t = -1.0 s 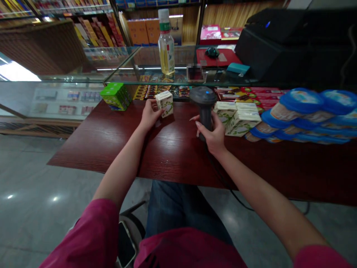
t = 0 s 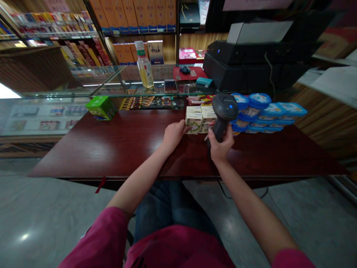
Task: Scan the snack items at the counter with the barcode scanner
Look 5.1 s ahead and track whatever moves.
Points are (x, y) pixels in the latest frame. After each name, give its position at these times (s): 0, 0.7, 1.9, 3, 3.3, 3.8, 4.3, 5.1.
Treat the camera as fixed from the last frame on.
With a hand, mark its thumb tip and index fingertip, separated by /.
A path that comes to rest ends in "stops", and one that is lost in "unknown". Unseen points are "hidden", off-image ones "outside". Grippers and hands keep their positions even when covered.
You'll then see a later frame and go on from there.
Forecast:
black barcode scanner: (223, 114) (181, 122) (144, 120) (150, 119) (166, 122) (227, 131) (238, 133) (157, 120)
green snack box: (98, 110) (98, 110) (123, 109) (130, 116) (139, 118) (200, 133) (211, 130) (208, 127)
left hand: (188, 128)/(184, 129) (157, 124)/(157, 126) (122, 107)/(123, 112) (137, 121)/(124, 113) (142, 122)/(132, 115) (197, 138)/(187, 131) (206, 134)/(200, 129) (113, 115)/(104, 112)
right hand: (208, 129)/(216, 121) (175, 136)/(178, 132) (144, 130)/(146, 128) (148, 129)/(151, 126) (165, 140)/(170, 127) (219, 145)/(225, 135) (228, 148)/(232, 138) (155, 127)/(157, 128)

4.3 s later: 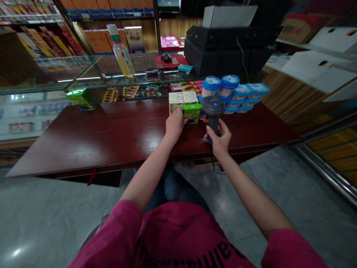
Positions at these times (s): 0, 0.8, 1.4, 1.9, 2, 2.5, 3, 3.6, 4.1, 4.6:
black barcode scanner: (213, 112) (139, 106) (129, 101) (129, 103) (129, 103) (129, 104) (139, 104) (214, 117) (216, 115) (196, 107)
green snack box: (81, 99) (81, 99) (80, 100) (103, 99) (109, 101) (111, 102) (111, 102) (183, 120) (192, 118) (190, 116)
left hand: (189, 118)/(183, 113) (94, 107)/(83, 105) (93, 105)/(75, 100) (105, 100)/(104, 103) (113, 103)/(109, 103) (114, 104)/(111, 104) (117, 105)/(105, 103) (185, 127)/(173, 119) (192, 124)/(182, 118) (175, 123)/(169, 115)
right hand: (205, 125)/(209, 117) (137, 113)/(140, 115) (130, 108)/(130, 109) (130, 111)/(130, 114) (130, 111)/(131, 114) (128, 112)/(131, 114) (138, 117)/(140, 113) (208, 129)/(209, 124) (210, 128)/(210, 123) (190, 122)/(191, 118)

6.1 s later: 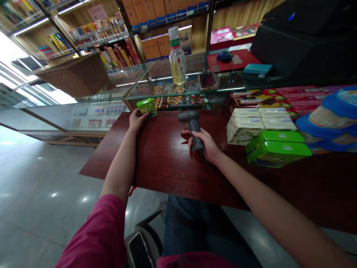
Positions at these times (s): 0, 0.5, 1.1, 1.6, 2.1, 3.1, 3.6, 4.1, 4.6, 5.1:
black barcode scanner: (192, 124) (194, 124) (195, 125) (255, 149) outside outside outside (329, 193) (212, 153) (211, 154)
green snack box: (147, 108) (160, 115) (160, 115) (197, 140) (282, 174) (278, 164) (279, 160) (215, 150) (176, 130) (174, 131)
left hand: (148, 113)/(142, 109) (158, 122)/(157, 116) (161, 120)/(157, 116) (195, 149)/(186, 139) (266, 177)/(257, 166) (257, 173)/(244, 158) (271, 168)/(255, 152) (213, 153)/(206, 140) (174, 135)/(172, 127) (172, 133)/(169, 127)
right hand: (191, 131)/(188, 130) (200, 127)/(192, 133) (197, 130)/(192, 136) (248, 174)/(245, 163) outside outside outside (322, 218)/(302, 204) (212, 167)/(210, 162) (210, 167)/(209, 163)

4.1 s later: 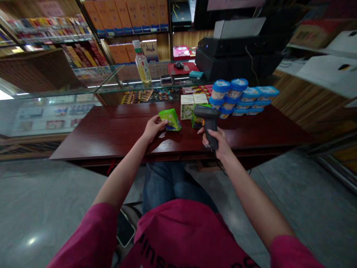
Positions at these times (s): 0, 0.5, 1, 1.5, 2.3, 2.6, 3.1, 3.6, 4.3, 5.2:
black barcode scanner: (209, 120) (166, 117) (165, 118) (154, 112) (155, 110) (157, 110) (189, 120) (230, 125) (173, 114) (169, 113)
green snack box: (197, 119) (197, 119) (197, 119) (197, 119) (197, 119) (197, 119) (197, 119) (203, 118) (143, 114) (146, 110)
green snack box: (170, 120) (143, 111) (142, 112) (118, 111) (125, 97) stops
left hand: (169, 121)/(166, 117) (142, 113)/(141, 112) (141, 113)/(139, 112) (119, 115)/(113, 109) (134, 102)/(119, 97) (134, 102)/(116, 95) (177, 118)/(177, 108) (198, 125)/(194, 119) (142, 120)/(139, 112) (146, 107)/(141, 108)
right hand: (207, 131)/(204, 131) (165, 124)/(166, 125) (164, 124)/(166, 126) (153, 116)/(155, 119) (154, 113)/(156, 118) (155, 113)/(157, 117) (185, 131)/(187, 131) (224, 133)/(224, 130) (171, 119)/(172, 121) (170, 114)/(169, 120)

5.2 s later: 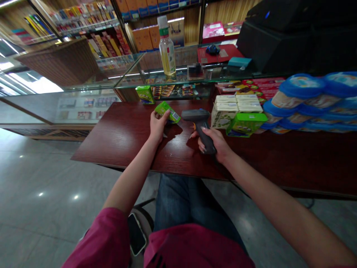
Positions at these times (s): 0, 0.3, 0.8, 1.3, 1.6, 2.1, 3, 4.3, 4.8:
black barcode scanner: (200, 124) (199, 124) (198, 124) (198, 122) (219, 122) (303, 154) (270, 151) (215, 137) (181, 118)
green snack box: (247, 124) (247, 124) (247, 124) (247, 124) (247, 124) (250, 124) (216, 132) (164, 114) (137, 106)
green snack box: (168, 112) (163, 111) (142, 105) (143, 96) stops
left hand: (167, 109)/(162, 109) (166, 110)/(155, 105) (150, 105)/(134, 98) (152, 99)/(135, 92) (160, 100)/(144, 89) (239, 133)/(248, 112) (221, 142)/(206, 111) (169, 110)/(152, 102) (145, 106)/(128, 100)
right hand: (201, 127)/(197, 132) (201, 128)/(197, 134) (197, 127)/(195, 135) (199, 125)/(196, 134) (218, 130)/(211, 131) (319, 163)/(283, 155) (277, 152)/(259, 154) (219, 144)/(214, 146) (183, 122)/(180, 125)

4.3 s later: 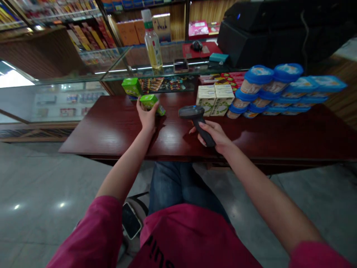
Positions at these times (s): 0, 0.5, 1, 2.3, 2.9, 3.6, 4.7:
black barcode scanner: (196, 119) (167, 106) (170, 105) (221, 119) (197, 113) (200, 113) (193, 117)
white snack box: (206, 104) (206, 104) (206, 104) (181, 111) (167, 103) (165, 106) (167, 103)
green snack box: (152, 104) (126, 99) (130, 92) stops
left hand: (157, 101)/(140, 93) (134, 99)/(116, 93) (141, 94)/(121, 92) (178, 116)/(175, 108) (163, 99)/(165, 103) (162, 103)/(160, 106) (167, 101)/(166, 103)
right hand: (198, 123)/(196, 128) (169, 109)/(167, 113) (170, 109)/(167, 115) (218, 128)/(215, 125) (201, 118)/(194, 119) (201, 117)/(197, 120) (194, 123)/(192, 124)

